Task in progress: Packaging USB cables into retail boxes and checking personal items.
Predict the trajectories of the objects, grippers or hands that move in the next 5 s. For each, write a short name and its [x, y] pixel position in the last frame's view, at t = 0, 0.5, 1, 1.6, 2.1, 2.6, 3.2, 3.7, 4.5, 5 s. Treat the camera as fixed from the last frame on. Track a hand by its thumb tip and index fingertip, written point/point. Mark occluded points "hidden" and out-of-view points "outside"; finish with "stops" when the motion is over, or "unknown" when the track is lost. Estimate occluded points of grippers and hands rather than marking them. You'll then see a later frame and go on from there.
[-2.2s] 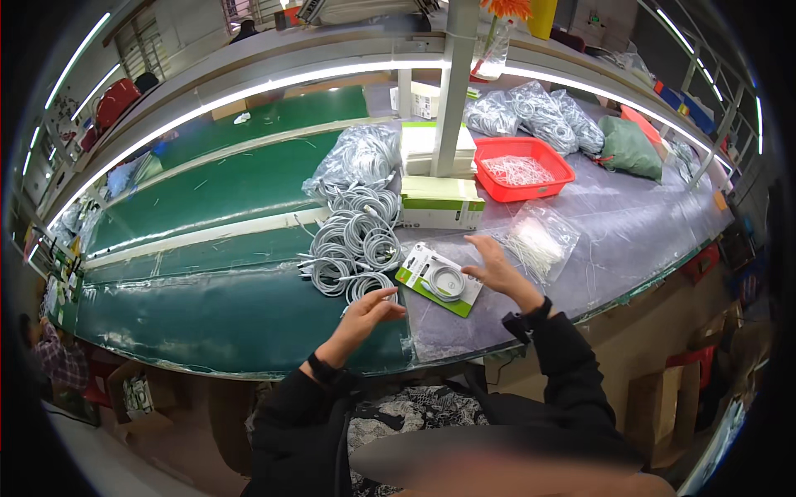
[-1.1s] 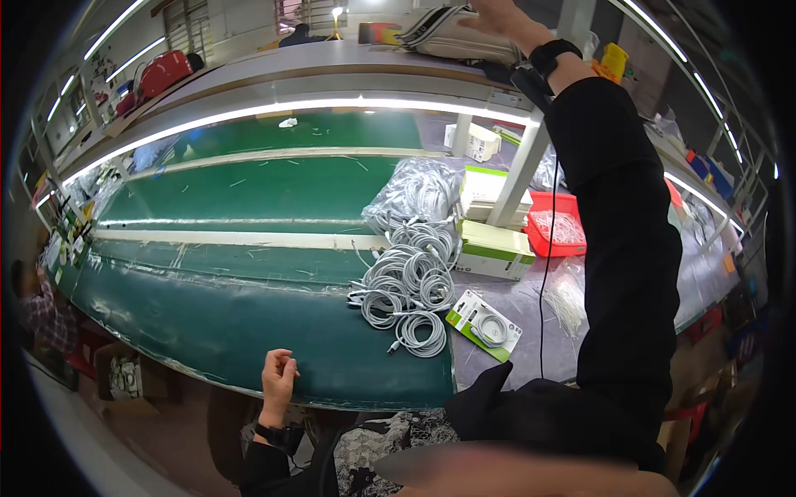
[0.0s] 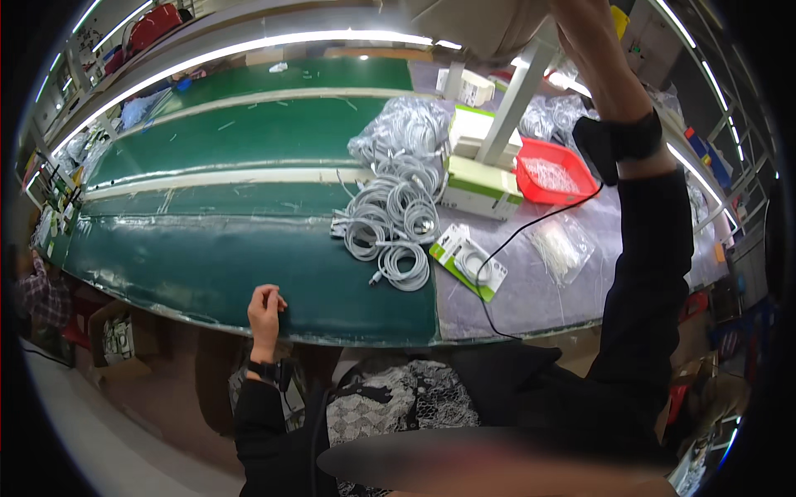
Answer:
cream handbag with striped strap: [479, 25] [394, 255] [370, 273] [375, 279] [364, 275] [353, 273] [362, 274] [369, 275] [374, 275] [388, 298]
clear glasses case: hidden hidden hidden hidden hidden hidden hidden [397, 272] [414, 264] [437, 245]
left hand: [274, 289]/[278, 288] [333, 273]/[367, 259] [355, 247]/[361, 244] [336, 256]/[336, 251] [329, 255]/[330, 250] [338, 271]/[330, 248] [348, 274]/[342, 248] [349, 274]/[341, 243] [376, 273]/[354, 233] [393, 272]/[392, 258]
right hand: outside [439, 232]/[419, 224] [426, 243]/[424, 227] [409, 294]/[426, 288] [410, 279]/[409, 269] [379, 318]/[370, 293] [375, 245]/[365, 233] [423, 290]/[414, 286] [427, 265]/[415, 251] [441, 265]/[450, 235]

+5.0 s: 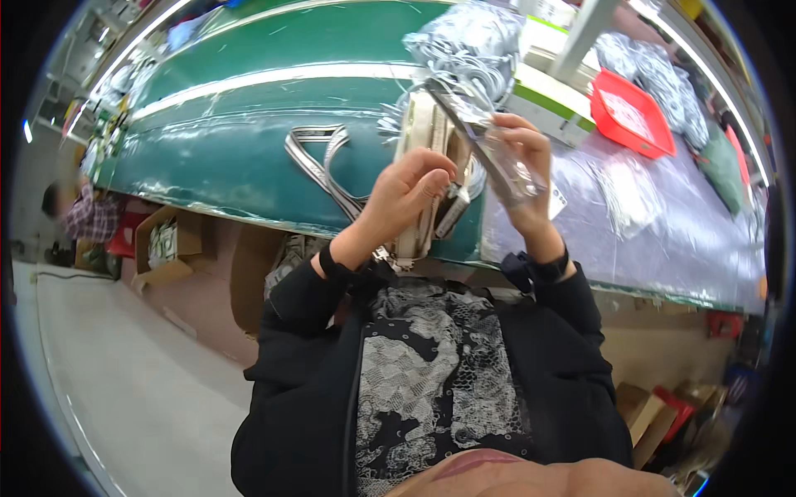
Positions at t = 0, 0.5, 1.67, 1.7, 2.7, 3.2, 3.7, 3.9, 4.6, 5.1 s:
clear glasses case: [488, 143] [442, 158] [444, 149] [444, 150] [471, 199] [498, 171] [455, 197] [443, 182] [448, 178] hidden
metal-framed eyeglasses: [488, 143] [447, 162] [450, 161] [450, 162] [441, 132] hidden hidden hidden [529, 172] [529, 172]
left hand: [432, 167]/[435, 153] [437, 156]/[436, 130] [445, 166]/[436, 120] [445, 165]/[436, 119] [447, 156]/[450, 130] [425, 223]/[396, 146] [416, 195]/[407, 133] [410, 192]/[405, 132] [391, 113]/[397, 99] [410, 72]/[431, 83]
right hand: [489, 166]/[503, 133] [455, 193]/[455, 139] [477, 157]/[472, 154] [475, 156]/[471, 152] [481, 166]/[439, 179] [499, 176]/[484, 157] [463, 199]/[446, 193] [451, 164]/[433, 156] [462, 105]/[479, 119] [448, 99]/[443, 104]

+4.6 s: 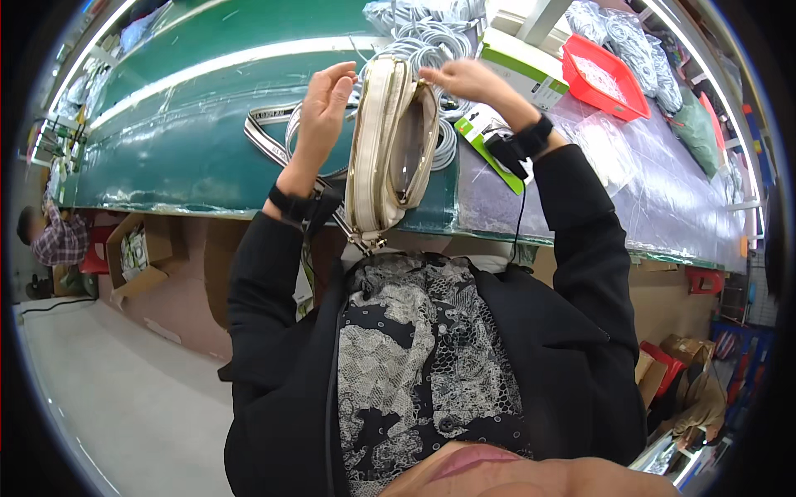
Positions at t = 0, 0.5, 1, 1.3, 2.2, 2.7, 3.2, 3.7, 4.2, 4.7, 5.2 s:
cream handbag with striped strap: [391, 147] [388, 146] [375, 159] [378, 162] [388, 160] [379, 160] [377, 160] [360, 156] [362, 156] outside outside
left hand: [349, 84]/[354, 69] [366, 42]/[389, 51] [375, 60]/[386, 75] [354, 53]/[361, 78] [347, 45]/[355, 34] [323, 58]/[306, 47] [334, 51]/[342, 58] [307, 49]/[315, 60] [281, 76]/[284, 73] [280, 141]/[321, 127] [378, 205]/[384, 185]
right hand: [423, 71]/[442, 84] [408, 65]/[403, 71] [372, 77]/[377, 74] [428, 194]/[429, 193] [358, 70]/[361, 86] [345, 73]/[338, 81] [337, 46]/[330, 50] [421, 224]/[401, 199] [363, 133]/[339, 149] outside unknown

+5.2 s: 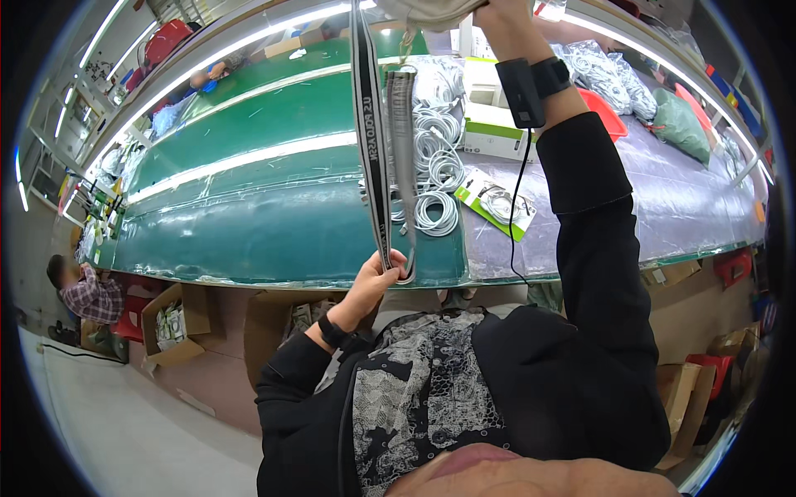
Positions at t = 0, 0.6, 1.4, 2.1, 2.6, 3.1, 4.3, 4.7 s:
cream handbag with striped strap: [429, 10] [488, 24] [393, 107] outside outside hidden hidden hidden
metal-framed eyeglasses: [504, 203] [504, 203] [504, 203] [504, 203] [504, 203] [504, 203] [493, 202] [492, 252]
left hand: [399, 270]/[403, 253] [392, 246]/[384, 232] [399, 156]/[392, 131] [362, 88]/[378, 81] [368, 195]/[377, 192] [357, 196]/[365, 192] [456, 228]/[462, 224] [472, 251]/[480, 244]
right hand: outside outside [440, 93]/[439, 66] outside outside [540, 154]/[516, 129] [509, 210]/[513, 209] [505, 250]/[510, 247]

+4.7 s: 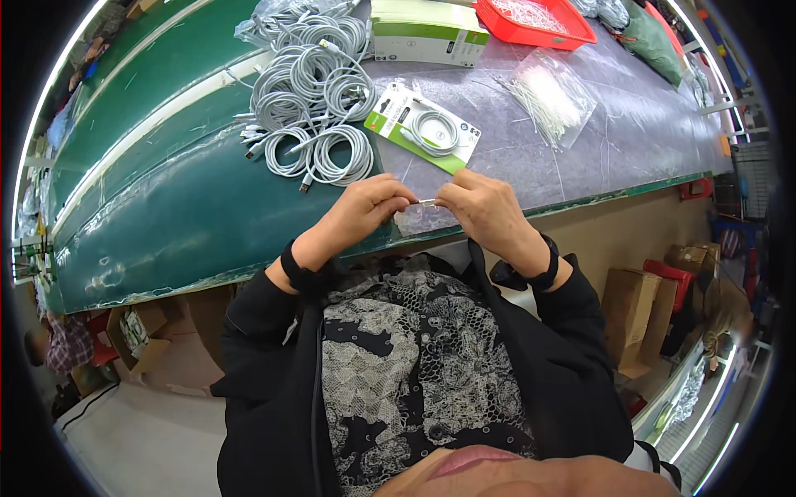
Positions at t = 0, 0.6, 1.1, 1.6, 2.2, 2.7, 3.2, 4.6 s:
metal-framed eyeglasses: [425, 203] [442, 203] [499, 235] [580, 340] outside outside [463, 496] [461, 423]
left hand: [399, 203]/[409, 192] [422, 216]/[419, 193] [463, 225]/[459, 224] [497, 408]/[488, 377] outside outside [254, 482]/[267, 490] [205, 373]/[210, 374]
right hand: [444, 200]/[449, 197] [474, 230]/[476, 224] [555, 256]/[552, 251] [655, 337]/[646, 320] [536, 486]/[521, 476] [572, 492]/[567, 488] [645, 414]/[650, 406] [565, 455]/[583, 460]

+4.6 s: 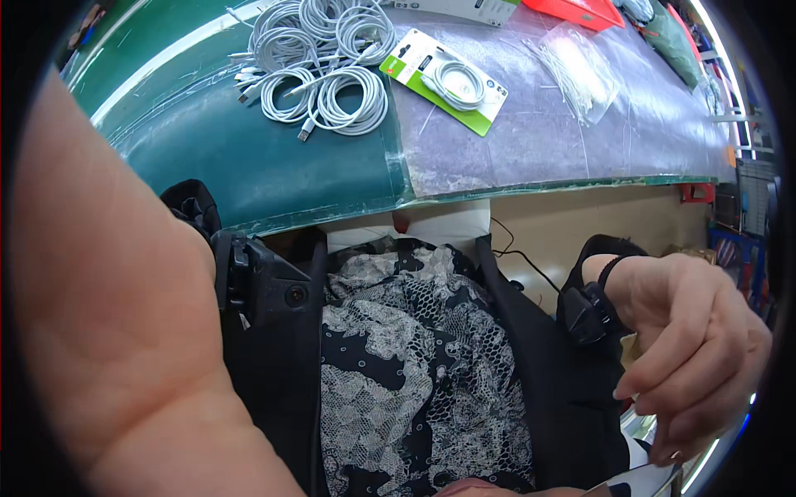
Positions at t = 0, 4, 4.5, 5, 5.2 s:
metal-framed eyeglasses: [641, 480] [613, 433] [613, 433] [622, 414] [621, 411]
left hand: [132, 397]/[119, 423] [646, 208]/[714, 203] [407, 185]/[408, 192] unknown

